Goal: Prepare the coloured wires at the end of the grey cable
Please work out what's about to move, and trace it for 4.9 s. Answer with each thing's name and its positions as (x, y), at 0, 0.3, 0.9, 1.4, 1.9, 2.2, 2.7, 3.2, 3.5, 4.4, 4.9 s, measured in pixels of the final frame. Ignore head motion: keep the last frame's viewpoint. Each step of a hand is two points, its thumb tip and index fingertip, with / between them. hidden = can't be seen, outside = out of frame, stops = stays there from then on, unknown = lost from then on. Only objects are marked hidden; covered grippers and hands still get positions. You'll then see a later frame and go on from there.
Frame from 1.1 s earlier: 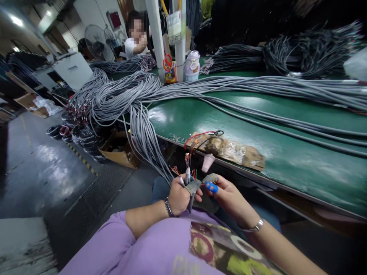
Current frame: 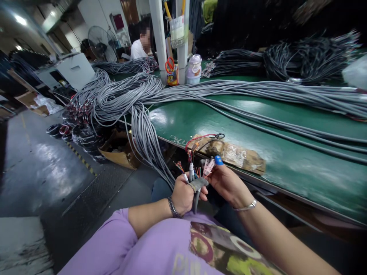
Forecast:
bunch of grey cables with coloured wire ends: (191, 179) (192, 178) (186, 180) (190, 178) (184, 180) (185, 182) (197, 203) (176, 189) (190, 199) (181, 190) (185, 193)
left hand: (206, 177)/(203, 182) (208, 178)/(204, 183) (202, 178)/(198, 183) (205, 177)/(200, 182) (196, 177)/(201, 182) (196, 180)/(205, 183) (214, 215)/(212, 224) (191, 187)/(196, 185) (207, 205)/(209, 196) (195, 192)/(197, 196) (201, 196)/(197, 202)
right hand: (215, 156)/(207, 164) (216, 156)/(207, 163) (211, 158)/(205, 167) (212, 161)/(206, 164) (217, 165)/(211, 169) (222, 179)/(218, 178) (204, 203)/(204, 206) (215, 204)/(209, 205) (201, 211)/(198, 208) (202, 191)/(200, 189) (190, 188)/(194, 191)

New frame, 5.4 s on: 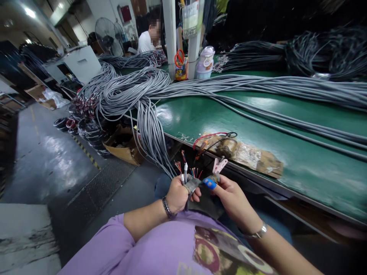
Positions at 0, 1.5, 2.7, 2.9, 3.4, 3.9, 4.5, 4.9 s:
bunch of grey cables with coloured wire ends: (186, 180) (188, 180) (191, 179) (197, 177) (199, 177) (202, 185) (200, 183) (198, 183)
left hand: (200, 178)/(196, 188) (203, 180)/(197, 189) (209, 181)/(201, 190) (217, 182)/(209, 189) (220, 182)/(212, 189) (221, 194)/(209, 195) (220, 193)/(210, 196) unknown
right hand: (205, 180)/(208, 186) (208, 180)/(206, 184) (230, 163)/(217, 172) (225, 158)/(213, 168) (225, 156)/(213, 167) (229, 158)/(213, 167) (303, 195)/(275, 195) outside

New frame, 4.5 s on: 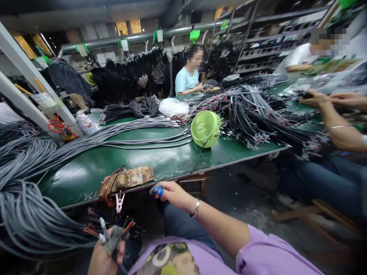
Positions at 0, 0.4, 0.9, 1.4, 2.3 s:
small green desk fan: (205, 128) (207, 128) (207, 128) (187, 141) hidden
right hand: (154, 188)/(152, 195) (199, 147)/(197, 145) (207, 144)/(207, 145) (177, 177)/(176, 175) (122, 191)/(121, 208)

